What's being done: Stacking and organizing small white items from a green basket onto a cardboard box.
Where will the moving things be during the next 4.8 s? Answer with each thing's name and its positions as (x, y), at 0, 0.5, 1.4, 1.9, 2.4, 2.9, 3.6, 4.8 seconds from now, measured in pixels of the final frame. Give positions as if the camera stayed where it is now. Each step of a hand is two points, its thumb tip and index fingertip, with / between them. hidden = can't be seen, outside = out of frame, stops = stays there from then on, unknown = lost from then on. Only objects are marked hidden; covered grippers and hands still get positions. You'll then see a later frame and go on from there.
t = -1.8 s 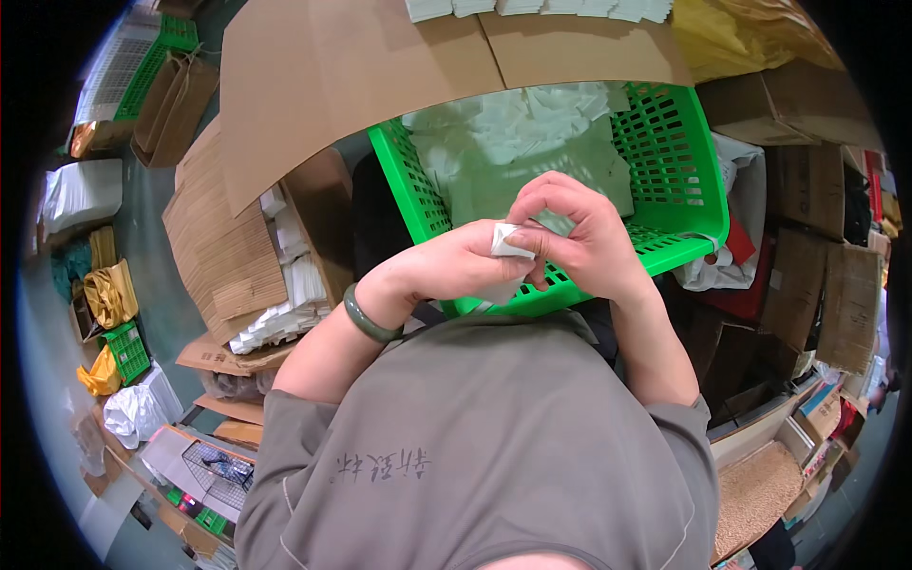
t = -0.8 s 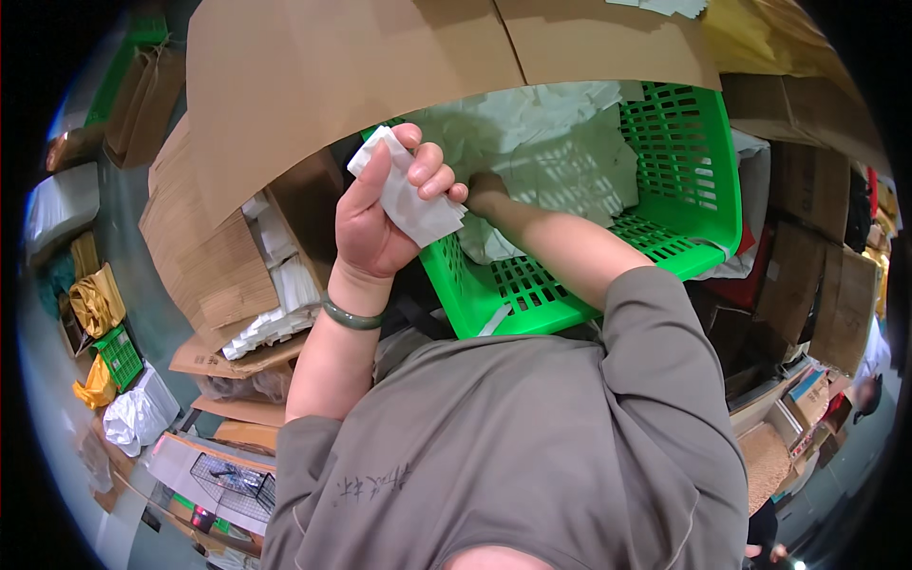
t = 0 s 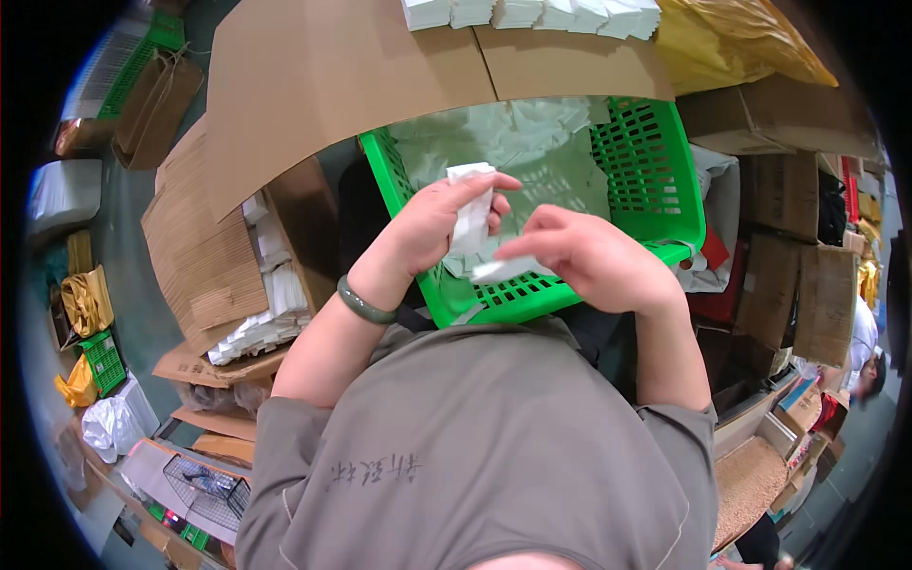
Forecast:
stack of folded white pouches: (472, 208) (474, 222) (451, 184) (454, 184) (453, 183) (453, 179) (492, 215) (457, 181)
folded white pouch: (504, 269) (487, 243) hidden hidden hidden hidden hidden hidden
small bunch of white pouches: hidden hidden hidden hidden hidden (542, 160) (520, 154) (514, 215)
left hand: (485, 167)/(513, 189) (453, 150)/(534, 207) (462, 158)/(481, 141) (469, 163)/(494, 148) (469, 160)/(491, 147) (472, 155)/(487, 148) (515, 213)/(527, 183) (480, 165)/(487, 151)
right hand: (552, 264)/(507, 242) (507, 213)/(506, 180) (544, 217)/(548, 202) (519, 211)/(536, 184) (539, 206)/(539, 195) (555, 156)/(543, 135) (532, 166)/(520, 155) (513, 195)/(509, 183)

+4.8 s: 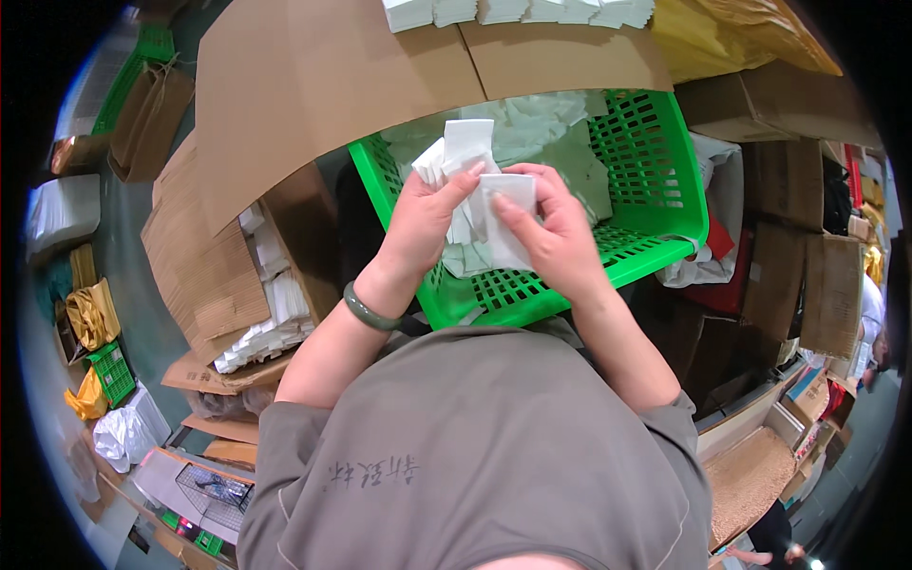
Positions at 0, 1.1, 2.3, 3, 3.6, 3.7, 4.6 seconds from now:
stack of folded white pouches: (450, 185) (462, 188) (464, 200) (461, 192) (426, 180) (428, 177) (435, 170)
small bunch of white pouches: (510, 218) (596, 167) (540, 185) (502, 228) hidden hidden hidden
left hand: (473, 168)/(481, 152) (473, 169)/(479, 152) (491, 188)/(503, 160) (472, 162)/(504, 158) (402, 153)/(441, 130) (403, 154)/(441, 129) (443, 150)/(458, 133)
right hand: (508, 198)/(504, 185) (603, 185)/(602, 162) (575, 163)/(579, 154) (533, 216)/(534, 199) (514, 182)/(525, 172) (517, 192)/(528, 178) (514, 178)/(511, 162)

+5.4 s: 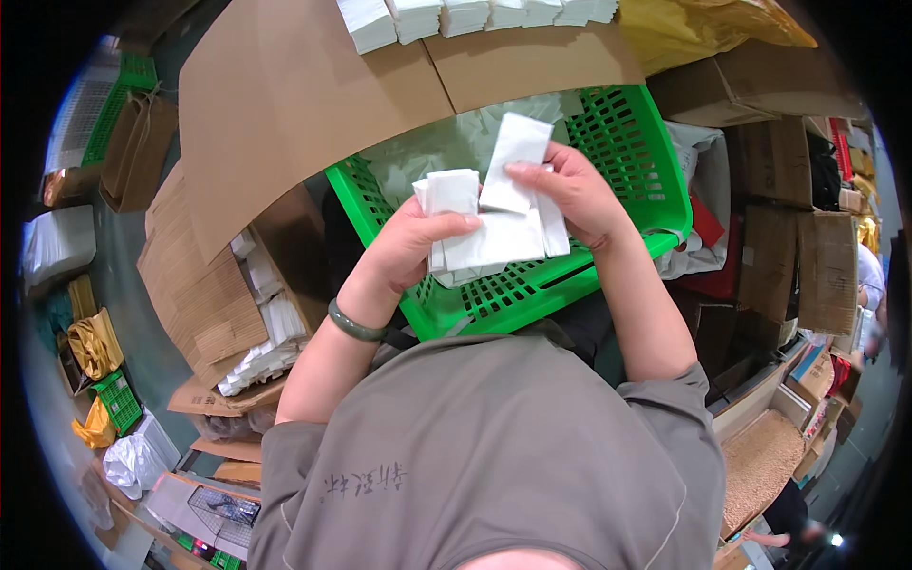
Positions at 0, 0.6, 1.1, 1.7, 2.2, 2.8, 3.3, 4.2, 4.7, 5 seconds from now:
stack of folded white pouches: (452, 217) (409, 191) (439, 202) (452, 200) (442, 201) (433, 196) (454, 216) (426, 198) (450, 221) (451, 221)
small bunch of white pouches: (520, 192) (482, 192) (501, 235) (503, 223) (502, 222) (489, 209) (532, 180) (487, 235) (469, 235) hidden
left hand: (472, 214)/(483, 188) (416, 169)/(431, 158) (440, 171)/(464, 165) (493, 215)/(489, 183) (478, 209)/(478, 175) (465, 196)/(465, 167) (485, 217)/(489, 186) (449, 194)/(450, 157) (417, 164)/(482, 177) (453, 183)/(484, 183)
right hand: (519, 171)/(503, 156) (488, 190)/(469, 182) (477, 218)/(469, 199) (493, 171)/(481, 163) (526, 177)/(500, 157) (520, 206)/(505, 166) (541, 159)/(537, 152) (495, 203)/(481, 200) (465, 204)/(465, 179) (468, 189)/(471, 161)

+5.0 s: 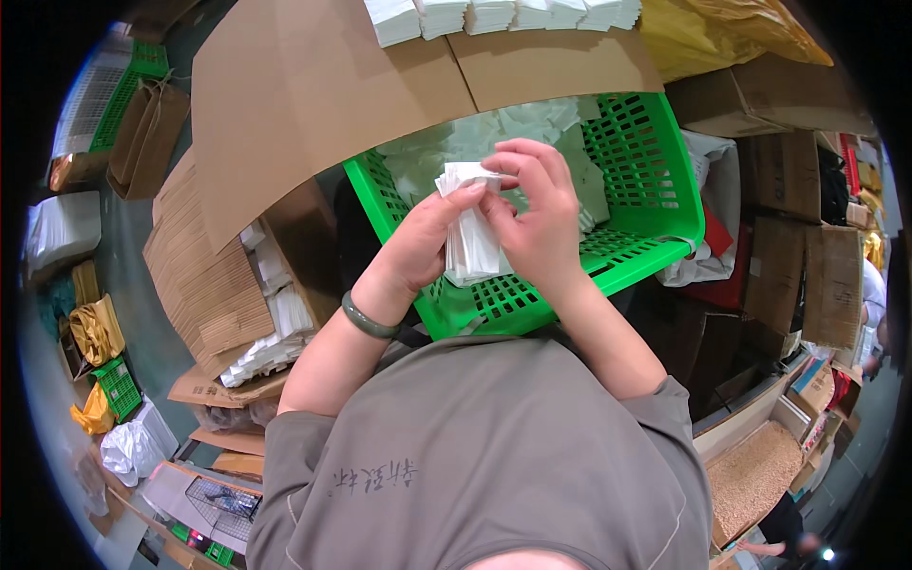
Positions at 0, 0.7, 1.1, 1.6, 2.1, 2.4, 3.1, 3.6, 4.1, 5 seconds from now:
stack of folded white pouches: (470, 219) (428, 187) (417, 188) (422, 188) (429, 185) (444, 190) (423, 188) (425, 187) (427, 184) (473, 223)
folded white pouch: hidden hidden hidden hidden (521, 184) (510, 203) hidden hidden hidden hidden
left hand: (473, 181)/(503, 183) (405, 153)/(455, 162) (368, 150)/(424, 149) (377, 149)/(445, 147) (387, 142)/(451, 148) (411, 143)/(472, 155) (388, 148)/(437, 150) (372, 148)/(441, 137) (384, 145)/(447, 143) (480, 186)/(513, 198)
right hand: (488, 188)/(494, 160) (452, 262)/(435, 208) (529, 192)/(526, 182) (524, 190)/(516, 183) (517, 185)/(510, 177) (507, 196)/(487, 182) (500, 223)/(507, 210) (484, 191)/(482, 185) (500, 191)/(500, 183) (532, 180)/(523, 164)

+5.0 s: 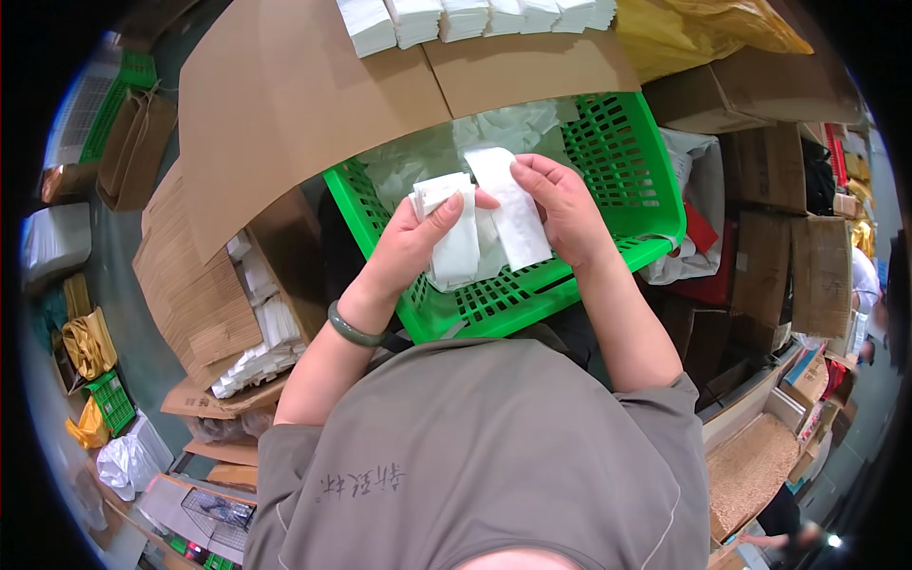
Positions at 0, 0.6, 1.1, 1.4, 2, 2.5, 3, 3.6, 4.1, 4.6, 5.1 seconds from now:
stack of folded white pouches: (450, 228) (451, 228) (440, 211) (442, 214) (440, 211) (452, 228) (421, 198) (429, 202) (427, 196) (432, 189) (438, 172)
small bunch of white pouches: (509, 208) (505, 179) (543, 209) (512, 259) (509, 268) (459, 243) hidden hidden hidden hidden hidden
left hand: (456, 191)/(489, 202) (461, 195)/(495, 208) (437, 176)/(474, 178) (439, 176)/(475, 172) (437, 169)/(471, 185) (464, 199)/(494, 195) (408, 160)/(447, 157) (413, 166)/(448, 151) (417, 163)/(439, 162) (404, 155)/(433, 150) (432, 161)/(440, 155)
right hand: (508, 183)/(500, 168) (516, 188)/(502, 177) (572, 182)/(554, 171) (514, 214)/(509, 199) (530, 223)/(526, 208) (474, 194)/(470, 179) (469, 155)/(461, 143) (499, 267)/(497, 249) (467, 278)/(453, 263) (480, 245)/(477, 243) (463, 213)/(458, 203)

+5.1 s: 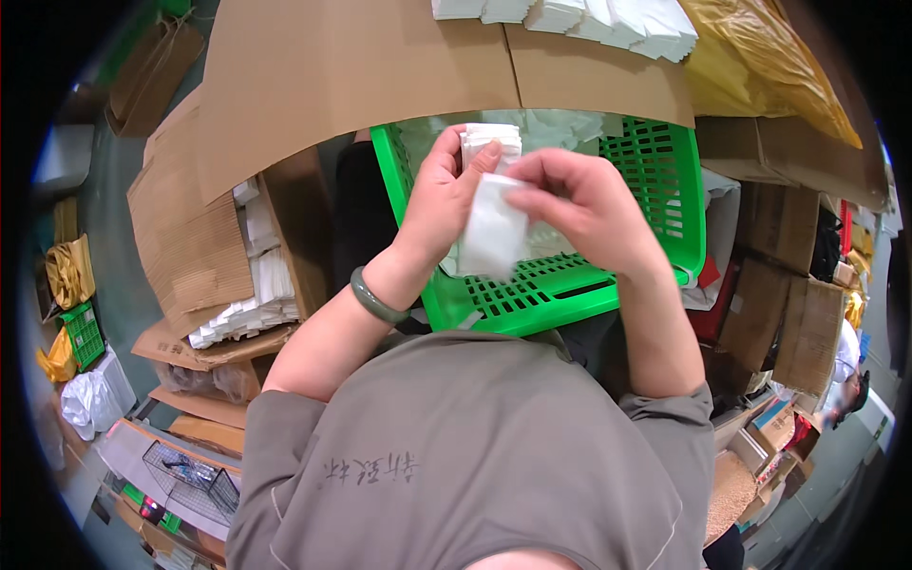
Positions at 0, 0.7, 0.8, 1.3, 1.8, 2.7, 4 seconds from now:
stack of folded white pouches: (490, 157) (480, 170) (465, 164) (460, 171) (466, 165) (489, 181) (479, 182)
small bunch of white pouches: hidden hidden hidden hidden hidden (594, 190) (539, 210)
left hand: (489, 144)/(493, 139) (475, 137)/(483, 133) (460, 132)/(469, 130) (412, 130)/(476, 118) (419, 123)/(478, 117) (490, 143)/(502, 147) (457, 136)/(501, 139)
right hand: (517, 206)/(511, 194) (499, 146)/(498, 122) (497, 139)/(472, 123) (509, 218)/(508, 214) (513, 226)/(507, 210) (643, 191)/(610, 161) (565, 233)/(558, 228)

